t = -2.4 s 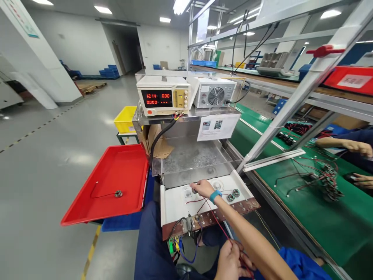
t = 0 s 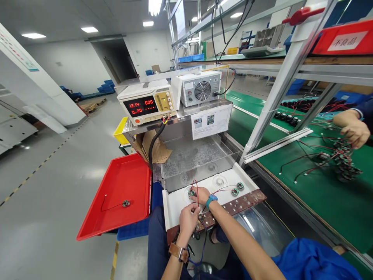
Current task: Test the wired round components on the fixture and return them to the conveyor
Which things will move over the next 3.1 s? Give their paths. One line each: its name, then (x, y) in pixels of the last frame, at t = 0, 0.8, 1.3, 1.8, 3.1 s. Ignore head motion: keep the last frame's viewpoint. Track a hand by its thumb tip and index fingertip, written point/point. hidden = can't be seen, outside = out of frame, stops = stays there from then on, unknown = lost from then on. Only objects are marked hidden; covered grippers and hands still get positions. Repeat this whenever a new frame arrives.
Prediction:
round component with red and black wires: (192, 194) (193, 188) (345, 184) hidden hidden
blue cloth: (309, 261) (309, 261) (309, 261) (309, 261) (283, 225)
right hand: (191, 197)/(190, 191) (191, 192)/(193, 188) (334, 180)/(335, 187) (352, 204)/(352, 203) (294, 207)/(287, 200)

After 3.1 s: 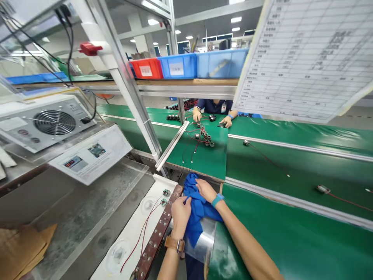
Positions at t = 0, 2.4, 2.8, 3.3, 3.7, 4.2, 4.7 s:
blue cloth: (196, 205) (199, 190) (199, 190) (199, 190) hidden hidden hidden
round component with red and black wires: (322, 190) (322, 190) (282, 190) (228, 191) (100, 266) outside outside
right hand: (197, 184)/(194, 181) (184, 185)/(189, 185) (245, 171)/(248, 168) (221, 184)/(219, 185) (106, 245)/(120, 241) (103, 253)/(115, 254) (117, 268)/(111, 262)

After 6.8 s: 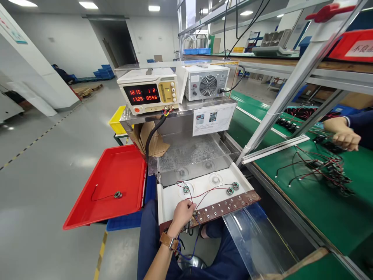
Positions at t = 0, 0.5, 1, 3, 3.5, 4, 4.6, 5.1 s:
round component with red and black wires: (186, 190) (183, 189) (184, 192) (335, 165) hidden hidden hidden hidden
round component with red and black wires: hidden hidden hidden outside outside (326, 220) (185, 188) (185, 190)
left hand: (194, 203)/(192, 211) (193, 204)/(192, 211) (192, 205)/(192, 210) (236, 183)/(234, 178) unknown

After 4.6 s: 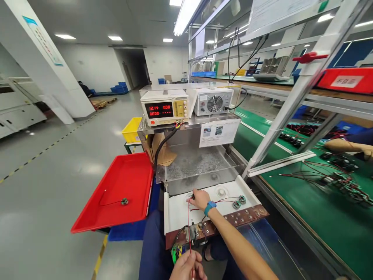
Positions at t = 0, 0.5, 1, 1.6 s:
left hand: (194, 249)/(199, 260) (197, 225)/(201, 230) (202, 212)/(202, 215) (203, 212)/(198, 219)

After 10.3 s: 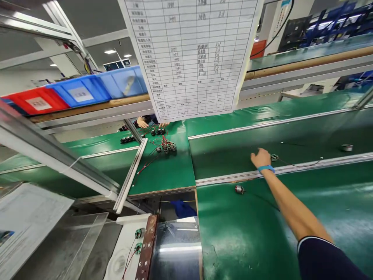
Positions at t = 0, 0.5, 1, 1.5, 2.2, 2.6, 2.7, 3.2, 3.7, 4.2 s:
round component with red and black wires: (274, 158) (259, 155) (121, 275) outside outside outside outside outside outside outside
right hand: (252, 153)/(256, 149) (254, 157)/(257, 154) (132, 277)/(132, 255) outside outside outside outside outside outside outside

